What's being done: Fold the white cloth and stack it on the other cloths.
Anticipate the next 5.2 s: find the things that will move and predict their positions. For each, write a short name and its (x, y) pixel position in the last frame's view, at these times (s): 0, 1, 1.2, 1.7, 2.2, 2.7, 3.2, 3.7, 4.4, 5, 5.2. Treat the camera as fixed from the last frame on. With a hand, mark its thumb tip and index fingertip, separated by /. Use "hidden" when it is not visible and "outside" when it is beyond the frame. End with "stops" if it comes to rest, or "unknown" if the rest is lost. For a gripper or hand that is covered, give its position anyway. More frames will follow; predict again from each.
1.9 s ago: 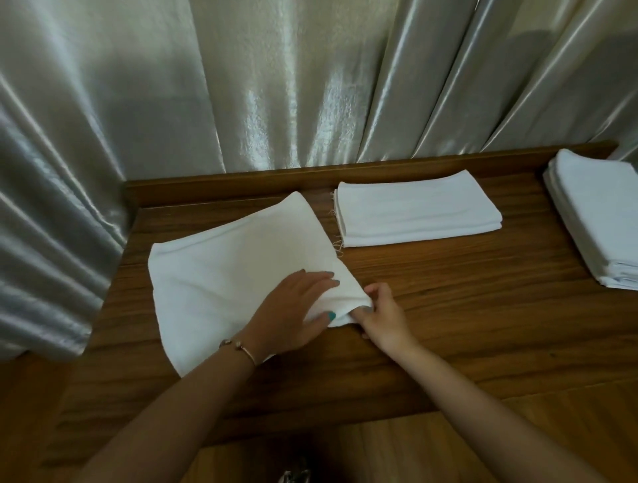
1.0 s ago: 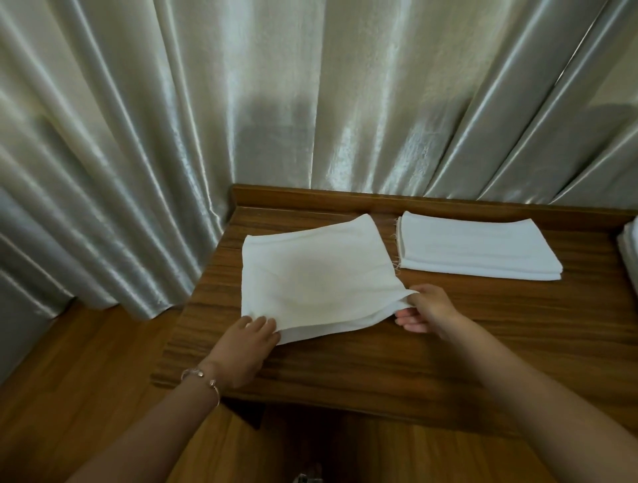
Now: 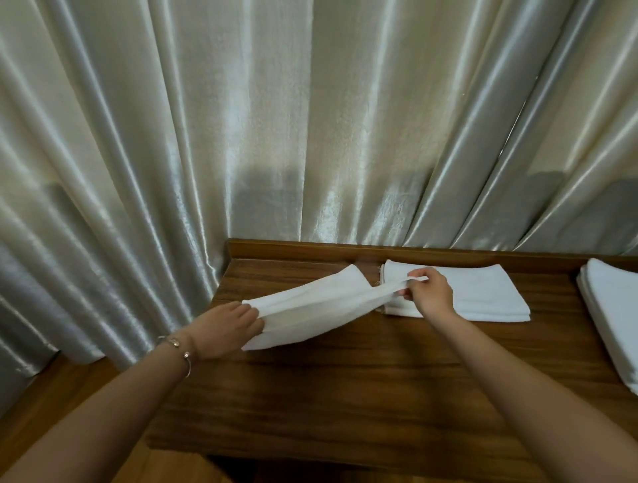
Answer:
white cloth: (319, 309) (330, 256) (340, 248) (339, 251) (353, 241) (345, 250) (320, 244) (297, 235) (304, 332) (306, 368) (310, 353)
left hand: (232, 350)/(246, 336) (233, 196)/(243, 192) (249, 202)/(243, 200) (256, 208)/(246, 209) (264, 210)/(268, 207) (242, 195)/(247, 199) (220, 188)/(228, 193) (223, 184)/(219, 183) (225, 386)/(227, 385) (227, 381)/(228, 384) (237, 322)/(240, 328)
right hand: (412, 283)/(408, 276) (440, 188)/(451, 192) (436, 172)/(447, 167) (436, 163)/(446, 162) (451, 159)/(462, 159) (444, 169)/(453, 167) (421, 170)/(417, 162) (382, 183)/(389, 182) (396, 359)/(393, 358) (404, 387)/(394, 375) (385, 329)/(381, 327)

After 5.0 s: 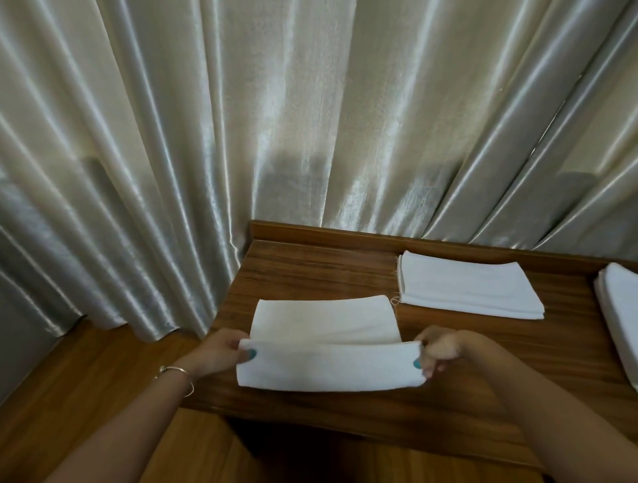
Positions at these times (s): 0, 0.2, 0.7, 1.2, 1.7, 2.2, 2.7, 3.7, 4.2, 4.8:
white cloth: (327, 347) (330, 334) (325, 329) (324, 326) (325, 329) (324, 330) (320, 339) (471, 275) (463, 278) (466, 280)
left hand: (255, 353)/(255, 355) (264, 300)/(266, 305) (262, 300)/(261, 300) (327, 322)/(317, 302) (300, 321)/(289, 296) (289, 313)/(251, 309) (278, 331)/(259, 333) (418, 253)/(408, 257) (411, 259)/(399, 259) (459, 275)/(432, 255)
right hand: (418, 371)/(409, 360) (402, 316)/(398, 315) (384, 295)/(388, 292) (315, 311)/(318, 293) (368, 313)/(379, 293) (382, 316)/(400, 311) (380, 312)/(386, 315) (527, 261)/(530, 267) (519, 271)/(528, 275) (496, 276)/(506, 263)

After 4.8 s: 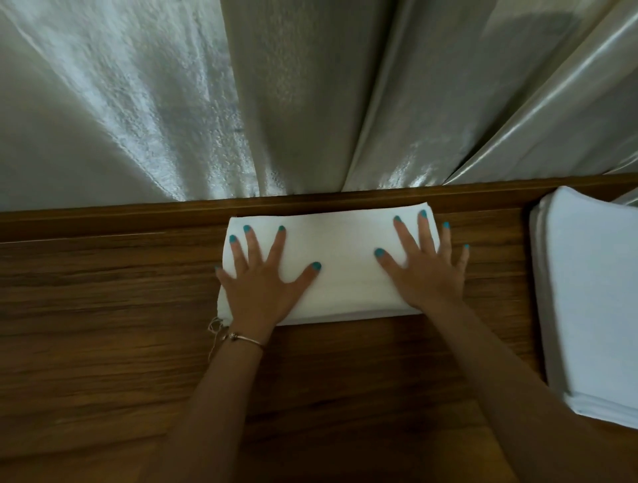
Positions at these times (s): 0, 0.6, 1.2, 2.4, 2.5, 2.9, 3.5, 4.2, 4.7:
white cloth: (334, 264) (335, 262) (333, 270) outside outside (636, 307) outside (637, 313) outside
small stack of folded white cloths: (334, 319) (334, 319) (328, 325) (633, 348) (627, 349) (599, 348) hidden hidden hidden
tall stack of folded white cloths: (593, 304) (593, 304) (593, 304) (593, 304) (593, 304) (593, 304) (593, 304) (593, 304) (635, 435)
left hand: (316, 265)/(280, 226) (270, 259)/(220, 254) (274, 270)/(251, 266) outside outside outside/(625, 174) outside outside outside/(607, 199)
right hand: (382, 249)/(403, 216) (409, 240)/(442, 207) (393, 271)/(414, 274) outside outside outside outside outside outside

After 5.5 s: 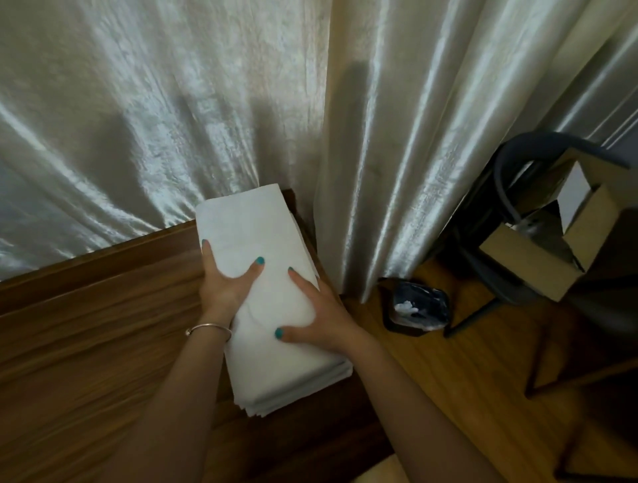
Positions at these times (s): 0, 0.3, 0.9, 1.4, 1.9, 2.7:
white cloth: (269, 294) (275, 290) (277, 291) (276, 290) (286, 298) (272, 290)
tall stack of folded white cloths: (297, 391) (306, 385) (313, 383) (310, 383) (308, 388) hidden
left hand: (262, 259)/(204, 241) (269, 255)/(210, 238) (269, 256)/(208, 240) (271, 258)/(210, 242) (286, 236)/(242, 211) (249, 246)/(242, 219)
right hand: (273, 332)/(291, 266) (286, 326)/(300, 263) (317, 333)/(342, 275) (327, 343)/(332, 307) (280, 226)/(290, 207) (248, 267)/(253, 221)

